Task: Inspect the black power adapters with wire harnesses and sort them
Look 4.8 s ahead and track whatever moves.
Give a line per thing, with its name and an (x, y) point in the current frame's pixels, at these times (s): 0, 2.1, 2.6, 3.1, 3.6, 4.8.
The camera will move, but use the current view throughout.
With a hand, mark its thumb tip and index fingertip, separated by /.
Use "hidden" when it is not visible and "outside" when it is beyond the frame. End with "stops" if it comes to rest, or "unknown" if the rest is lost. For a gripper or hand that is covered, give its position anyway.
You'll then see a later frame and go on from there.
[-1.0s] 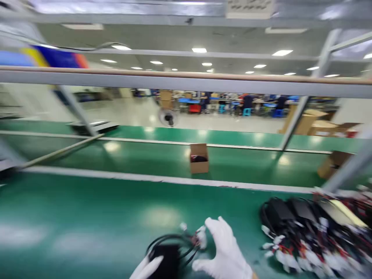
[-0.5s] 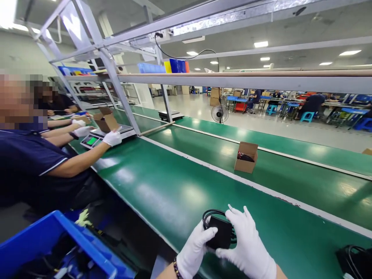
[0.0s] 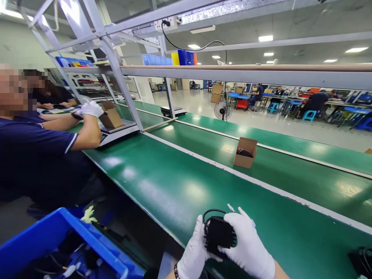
black power adapter with wire harness: hidden hidden (258, 224) (256, 228) (248, 229) (251, 226)
black power adapter with wire harness: (219, 235) hidden hidden (235, 263) stops

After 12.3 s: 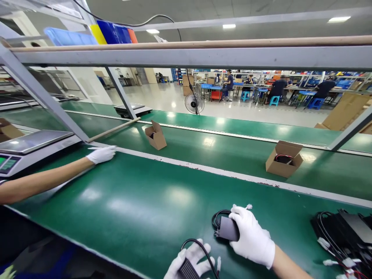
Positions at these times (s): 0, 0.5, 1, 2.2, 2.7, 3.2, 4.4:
black power adapter with wire harness: (189, 270) (192, 270) (195, 269) (187, 267) outside outside (227, 228)
right hand: (236, 237)/(229, 219) (235, 265)/(230, 252) outside/(207, 249) outside/(185, 250) (178, 275)/(180, 272) outside/(202, 261) (231, 239)/(227, 215)

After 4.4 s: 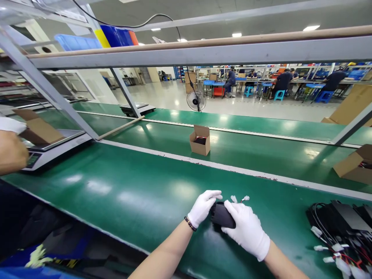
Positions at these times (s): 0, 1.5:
left hand: (218, 199)/(221, 193) (218, 208)/(213, 197)
right hand: (227, 225)/(224, 204) (255, 216)/(252, 211)

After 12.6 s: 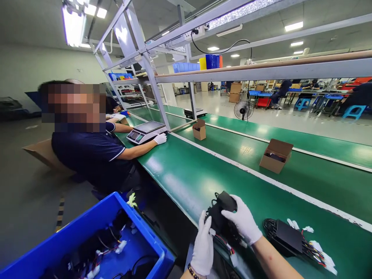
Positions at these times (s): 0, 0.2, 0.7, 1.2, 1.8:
black power adapter with wire harness: (227, 202) (244, 194) (255, 221) (283, 233) (268, 233)
bunch of black adapters with wires: hidden (215, 222) (220, 216) (226, 204) (238, 205)
right hand: (225, 211)/(227, 197) (239, 202)/(245, 188) (270, 232)/(262, 211) (291, 241)/(287, 221) (268, 246)/(271, 225)

